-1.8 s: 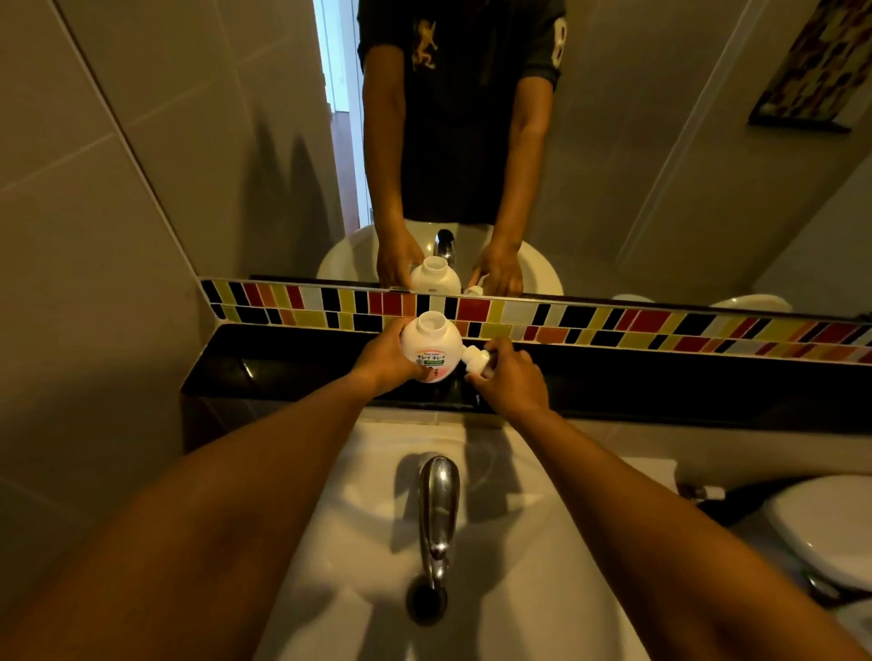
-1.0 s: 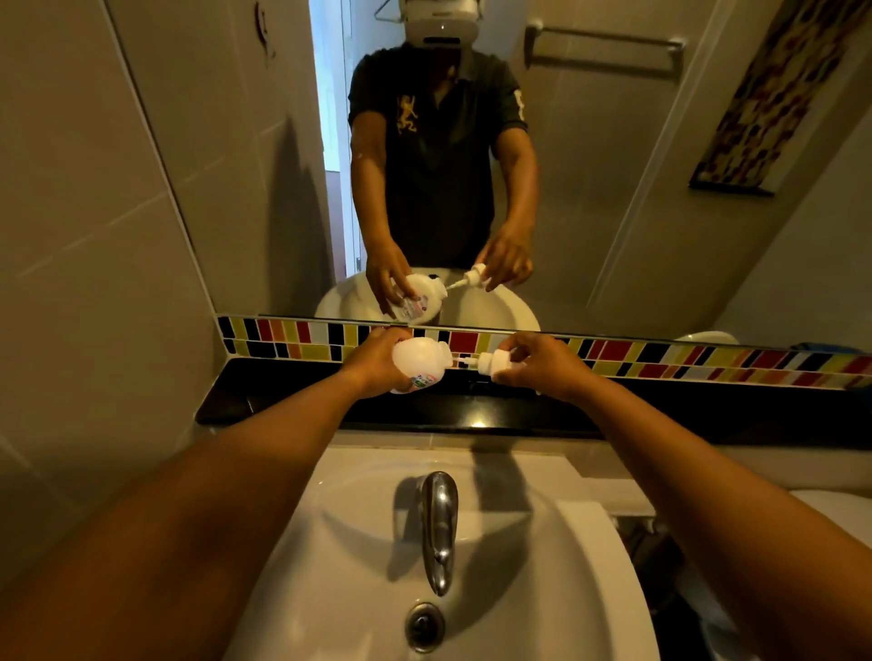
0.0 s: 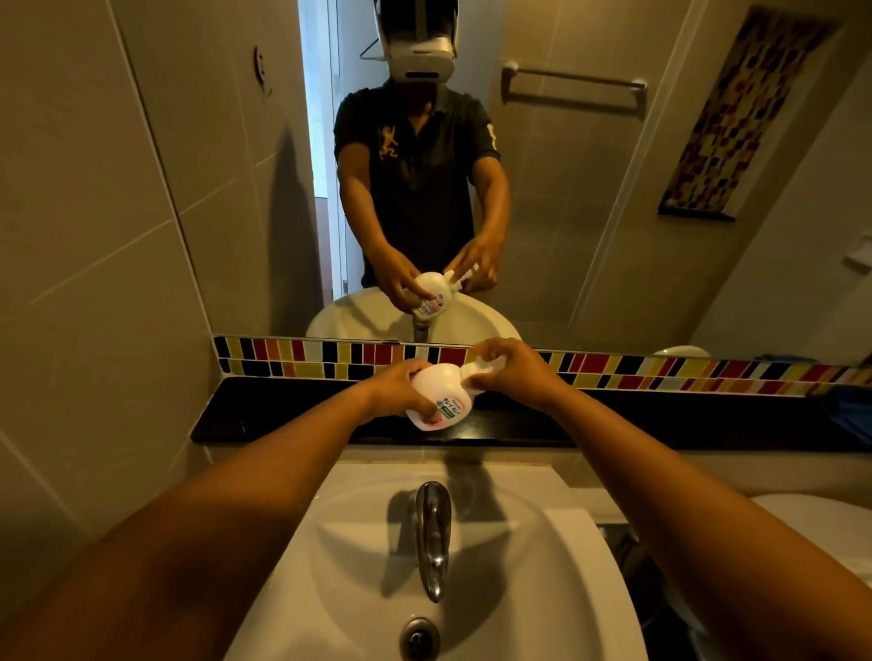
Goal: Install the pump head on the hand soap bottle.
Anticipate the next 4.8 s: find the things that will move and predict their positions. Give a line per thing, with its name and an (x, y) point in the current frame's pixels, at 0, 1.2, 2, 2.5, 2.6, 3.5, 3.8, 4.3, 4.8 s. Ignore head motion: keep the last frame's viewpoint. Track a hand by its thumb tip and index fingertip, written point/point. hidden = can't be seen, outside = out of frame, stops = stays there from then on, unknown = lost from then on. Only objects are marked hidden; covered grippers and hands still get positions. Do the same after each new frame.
white hand soap bottle: (439, 395) (452, 398) (456, 388) (452, 389) (451, 386) (445, 395) (442, 396) (448, 397) (451, 401)
white soap pump head: (484, 367) (494, 351) (499, 334) (490, 344) (486, 340) (484, 346) (483, 347) (488, 348) (493, 352)
left hand: (436, 417)/(438, 377) (451, 410)/(448, 385) (455, 400)/(453, 378) (452, 400)/(449, 377) (450, 399)/(447, 376) (443, 409)/(443, 382) (441, 410)/(438, 382) (446, 411)/(443, 383) (450, 414)/(446, 382)
right hand: (465, 381)/(471, 352) (470, 351)/(477, 350) (475, 338)/(473, 342) (475, 347)/(470, 358) (477, 357)/(470, 351) (466, 368)/(464, 366) (464, 366)/(461, 362) (472, 366)/(469, 368) (467, 365)/(469, 373)

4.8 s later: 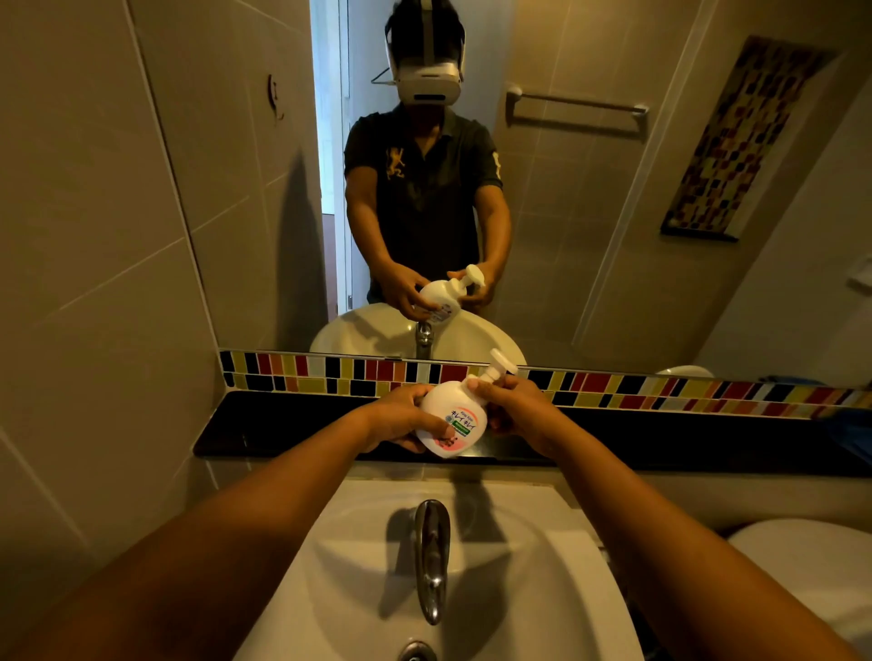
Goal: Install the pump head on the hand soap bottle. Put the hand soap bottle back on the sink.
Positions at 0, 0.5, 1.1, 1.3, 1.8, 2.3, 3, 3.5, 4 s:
white hand soap bottle: (452, 418) (454, 417) (450, 418) (452, 417) (475, 426) (475, 427) (457, 422) (439, 411) (430, 408)
white soap pump head: (495, 371) (496, 371) (492, 372) (497, 376) (516, 369) (516, 374) (486, 372) (453, 364) (436, 370)
left hand: (450, 432)/(447, 399) (454, 431)/(450, 399) (448, 432)/(449, 403) (453, 435)/(452, 400) (466, 424)/(468, 418) (479, 437)/(472, 413) (456, 436)/(448, 407) (438, 430)/(430, 401) (429, 427)/(421, 394)
right hand: (468, 383)/(470, 391) (472, 379)/(476, 387) (472, 393)/(473, 387) (473, 388)/(477, 386) (482, 374)/(483, 382) (479, 380)/(490, 379) (469, 389)/(478, 383) (448, 425)/(451, 397) (442, 421)/(447, 393)

